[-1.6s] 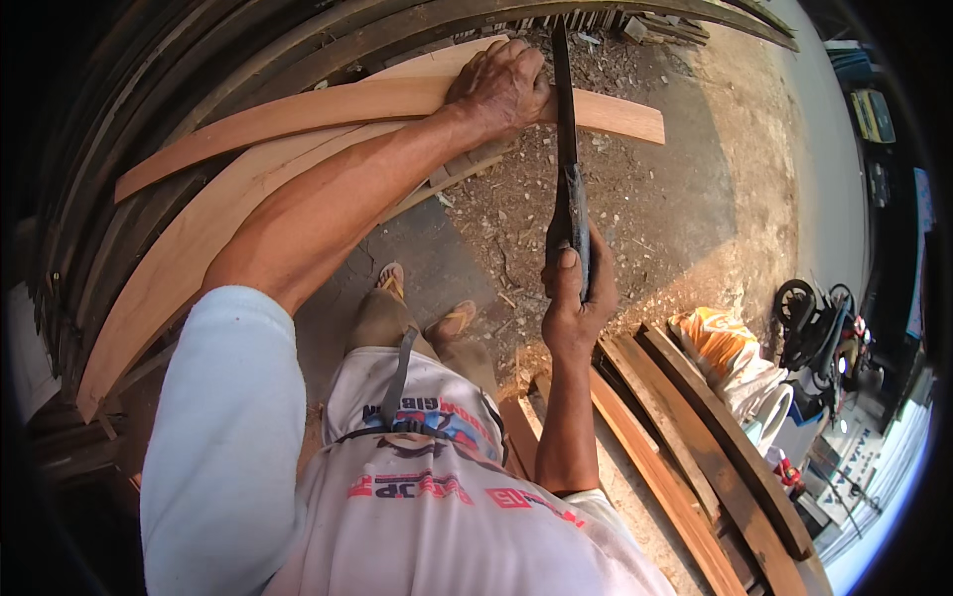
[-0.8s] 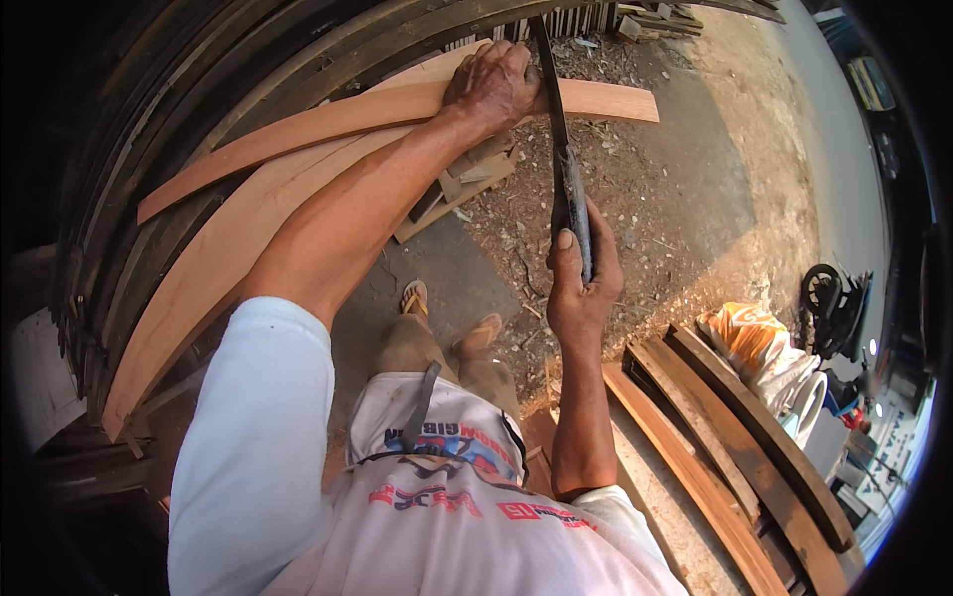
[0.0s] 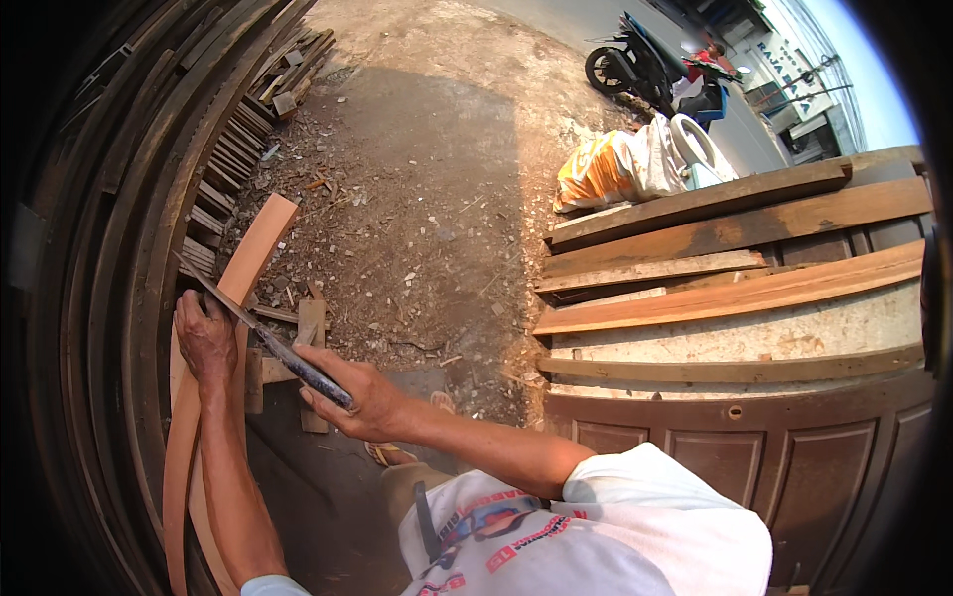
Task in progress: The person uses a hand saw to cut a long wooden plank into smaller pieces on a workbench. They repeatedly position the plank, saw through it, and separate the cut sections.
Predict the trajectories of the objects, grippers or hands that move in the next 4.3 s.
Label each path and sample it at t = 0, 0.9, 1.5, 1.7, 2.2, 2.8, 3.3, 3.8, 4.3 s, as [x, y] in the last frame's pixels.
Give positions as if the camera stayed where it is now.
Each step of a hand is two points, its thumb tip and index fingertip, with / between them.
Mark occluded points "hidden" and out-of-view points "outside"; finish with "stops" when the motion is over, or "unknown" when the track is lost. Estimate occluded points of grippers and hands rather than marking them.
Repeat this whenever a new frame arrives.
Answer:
narrow hand saw with dark handle: [265, 337] [271, 321] [284, 324] [237, 291] [273, 338] [267, 315] [242, 296] [262, 326] [267, 337]
narrow reddish wooden plank: [185, 410] [187, 430] [187, 443] [186, 443] [193, 444] [179, 435] [182, 433] [184, 443] [195, 451]
left hand: [208, 294]/[201, 305] [220, 281]/[215, 290] [220, 281]/[217, 293] [220, 280]/[215, 290] [227, 298]/[223, 307] [213, 281]/[207, 292] [213, 275]/[208, 286] [214, 281]/[211, 293] [238, 278]/[230, 283]
right hand: [309, 396]/[300, 343] [333, 373]/[328, 337] [342, 368]/[338, 333] [266, 320]/[267, 294] [319, 386]/[311, 346] [319, 374]/[315, 337] [286, 328]/[286, 299] [307, 368]/[304, 332] [325, 406]/[313, 368]

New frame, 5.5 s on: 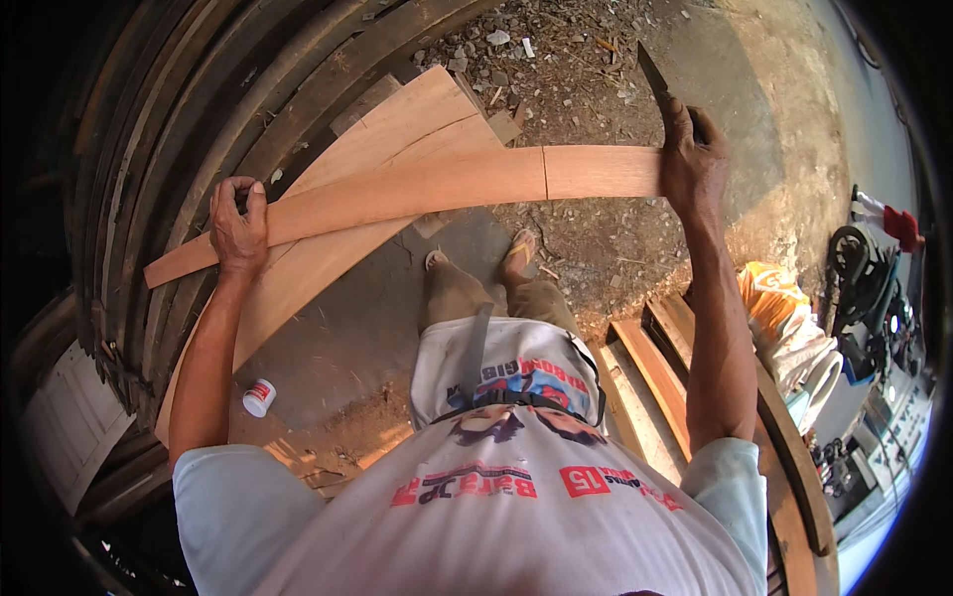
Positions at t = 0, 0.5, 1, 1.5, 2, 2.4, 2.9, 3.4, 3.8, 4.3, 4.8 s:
narrow hand saw with dark handle: [666, 101] [569, 170] [589, 192] [588, 212] [607, 229] [626, 246] [571, 291] [545, 259] [546, 275] [556, 267] [553, 258]
narrow reddish wooden plank: [350, 203] [350, 222] [354, 211] [306, 132] [257, 120] stops
short wooden block: [608, 171] [548, 225] [606, 237] [598, 269] [551, 262] [474, 146] [468, 133] [461, 137] [460, 142] [475, 140] [490, 138]
left hand: [259, 185]/[250, 185] [263, 216]/[255, 212] [251, 190]/[245, 187] [287, 175]/[251, 142] [530, 258]/[532, 237] [476, 136]/[478, 105] [479, 161]/[472, 101] [476, 101]/[433, 110] [481, 107]/[431, 117] [491, 112]/[441, 119] [505, 118]/[457, 120]
right hand: [671, 99]/[668, 109] [573, 205]/[571, 209] [639, 211]/[623, 221] [645, 257]/[622, 260] [595, 267]/[579, 265] [609, 310]/[627, 278] [554, 326]/[588, 287] [535, 356]/[569, 309] [542, 374]/[573, 329] [560, 362]/[585, 317] [565, 362]/[581, 316]

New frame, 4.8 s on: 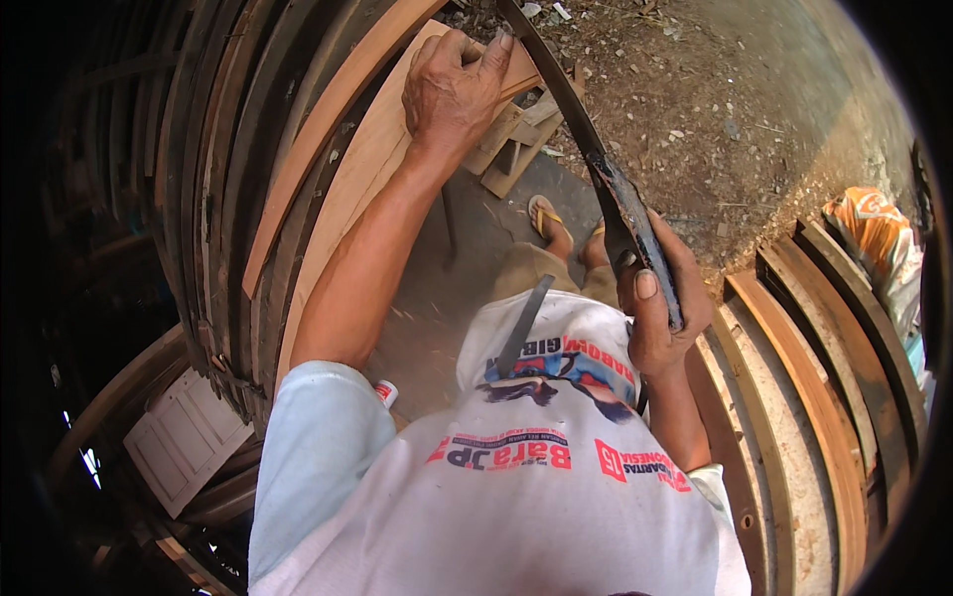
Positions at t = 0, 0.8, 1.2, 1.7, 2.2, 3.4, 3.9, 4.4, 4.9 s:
narrow hand saw with dark handle: [596, 156] [577, 102] [607, 149] [588, 128] [556, 100] [523, 245] [289, 349] [272, 414] [296, 452]
short wooden block: [509, 72] [514, 70] [515, 70] [505, 61] [504, 61] [457, 386] [369, 406] [329, 433] [318, 444]
left hand: [512, 48]/[475, 67] [515, 50]/[478, 66] [515, 45]/[473, 65] [498, 37]/[463, 53] [507, 41]/[466, 58] [444, 348]/[444, 327] [340, 393]/[345, 371] [314, 440]/[321, 419] [302, 446]/[314, 431]
right hand: [638, 271]/[649, 219] [617, 177]/[626, 139] [658, 255]/[662, 201] [640, 218]/[636, 172] [602, 169]/[605, 136] [548, 341]/[584, 265] [336, 380]/[318, 354] [289, 413]/[275, 401] [302, 454]/[293, 448]

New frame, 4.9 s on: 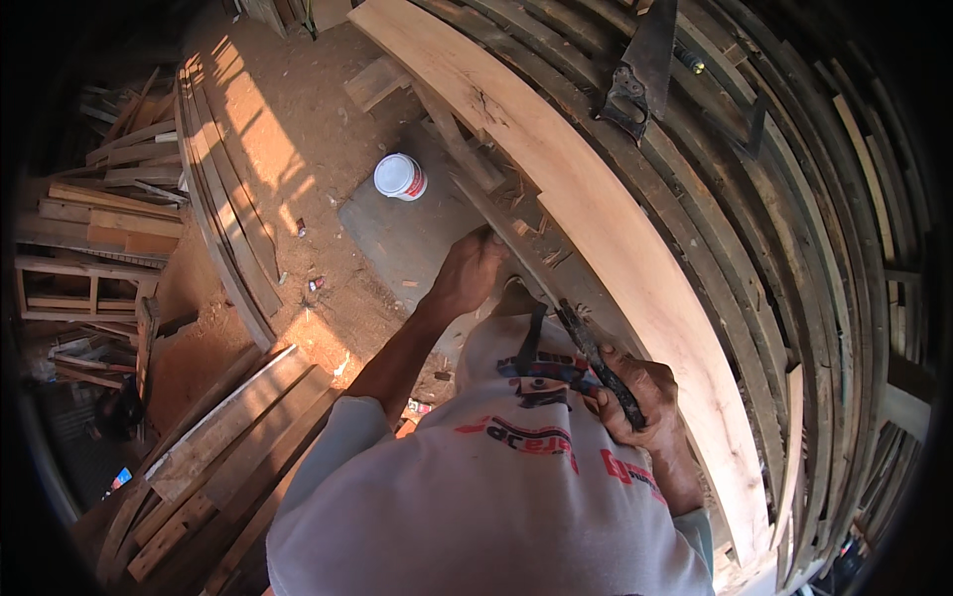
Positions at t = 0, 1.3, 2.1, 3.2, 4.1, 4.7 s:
narrow hand saw with dark handle: [563, 310] [432, 50] [709, 78] stops
short wooden block: [494, 268] [342, 96] [379, 83] [563, 271] [638, 360] [655, 362]
long wide wooden plank: [618, 246] [618, 246] [618, 246] [622, 253] [603, 217] [590, 202]
left hand: [498, 227]/[507, 234] [331, 100]/[351, 111] [367, 44]/[377, 56] [459, 134]/[504, 106] [445, 103]/[514, 90] [441, 87]/[501, 81]
right hand: [598, 389]/[603, 346] [470, 93]/[470, 64] [592, 74]/[611, 56] [530, 268]/[563, 283] [655, 345]/[658, 328] [676, 348]/[679, 327]

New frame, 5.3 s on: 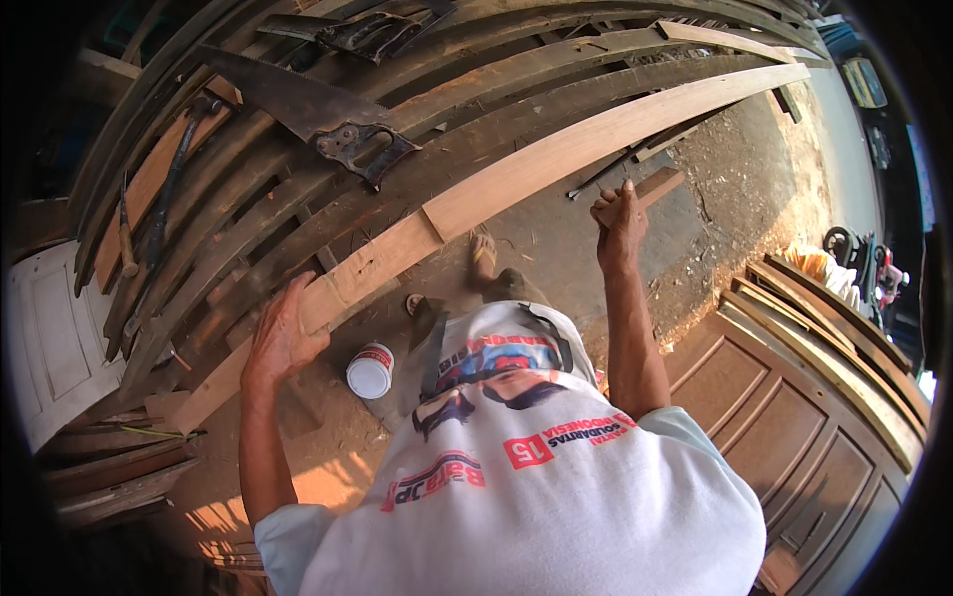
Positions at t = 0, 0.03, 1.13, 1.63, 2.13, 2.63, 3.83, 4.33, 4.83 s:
short wooden block: [649, 191] [652, 190] [391, 259] [385, 263] [392, 253] [406, 243] [401, 252] stops
long wide wooden plank: [484, 194] [485, 192] [461, 209] [454, 216] [468, 205] [492, 184] [452, 222] stops
left hand: [322, 329]/[306, 271] [323, 328]/[306, 269] [369, 303]/[331, 264] [364, 307]/[330, 268] [376, 298]/[337, 262] [398, 288]/[350, 248] [407, 282]/[388, 226] [402, 287]/[387, 228] [406, 279]/[388, 224]
right hand: [630, 183]/[619, 187] [632, 187]/[623, 191] [462, 252]/[432, 190] [457, 254]/[422, 206] [463, 244]/[428, 195] [474, 225]/[439, 185] [458, 253]/[434, 192] stops

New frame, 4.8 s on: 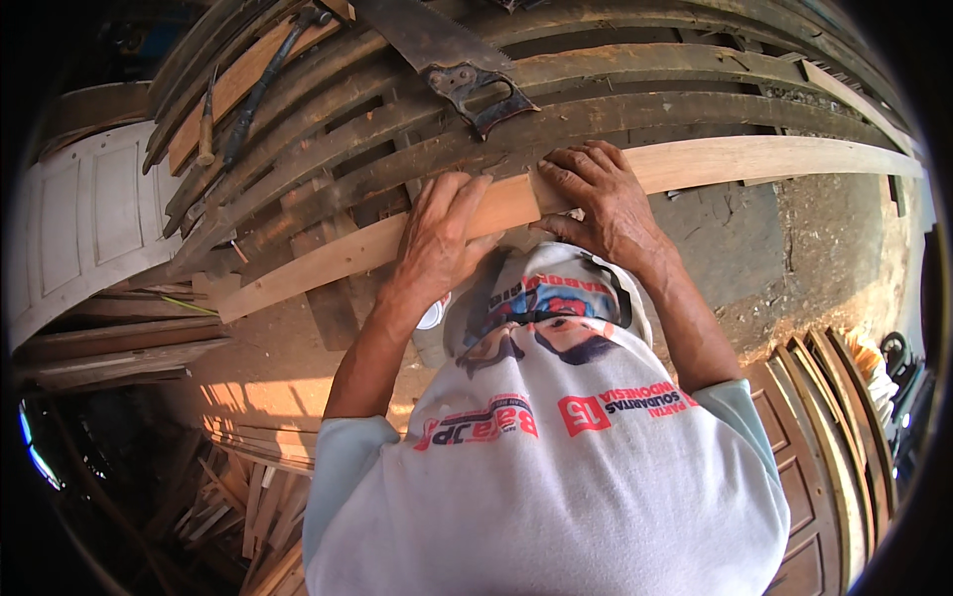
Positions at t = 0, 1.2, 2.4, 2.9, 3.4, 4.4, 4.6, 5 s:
short wooden block: [496, 207] [488, 210] [508, 207] [499, 224] [492, 224] [498, 177] [495, 180] [486, 189]
long wide wooden plank: [554, 186] [552, 193] [556, 193] [542, 186] [562, 188] [550, 167] [553, 165] [548, 171]
left hand: [491, 236]/[488, 177] [439, 258]/[407, 201] [458, 254]/[432, 198] [441, 263]/[427, 215] [433, 260]/[420, 208] [532, 208]/[500, 155] [530, 208]/[494, 158] [513, 210]/[491, 159]
right hand: [547, 228]/[543, 164] [544, 225]/[525, 168] [566, 223]/[551, 159] [565, 233]/[544, 175] [578, 222]/[565, 155] [551, 192]/[544, 134] [546, 193]/[542, 136] [537, 200]/[538, 143]

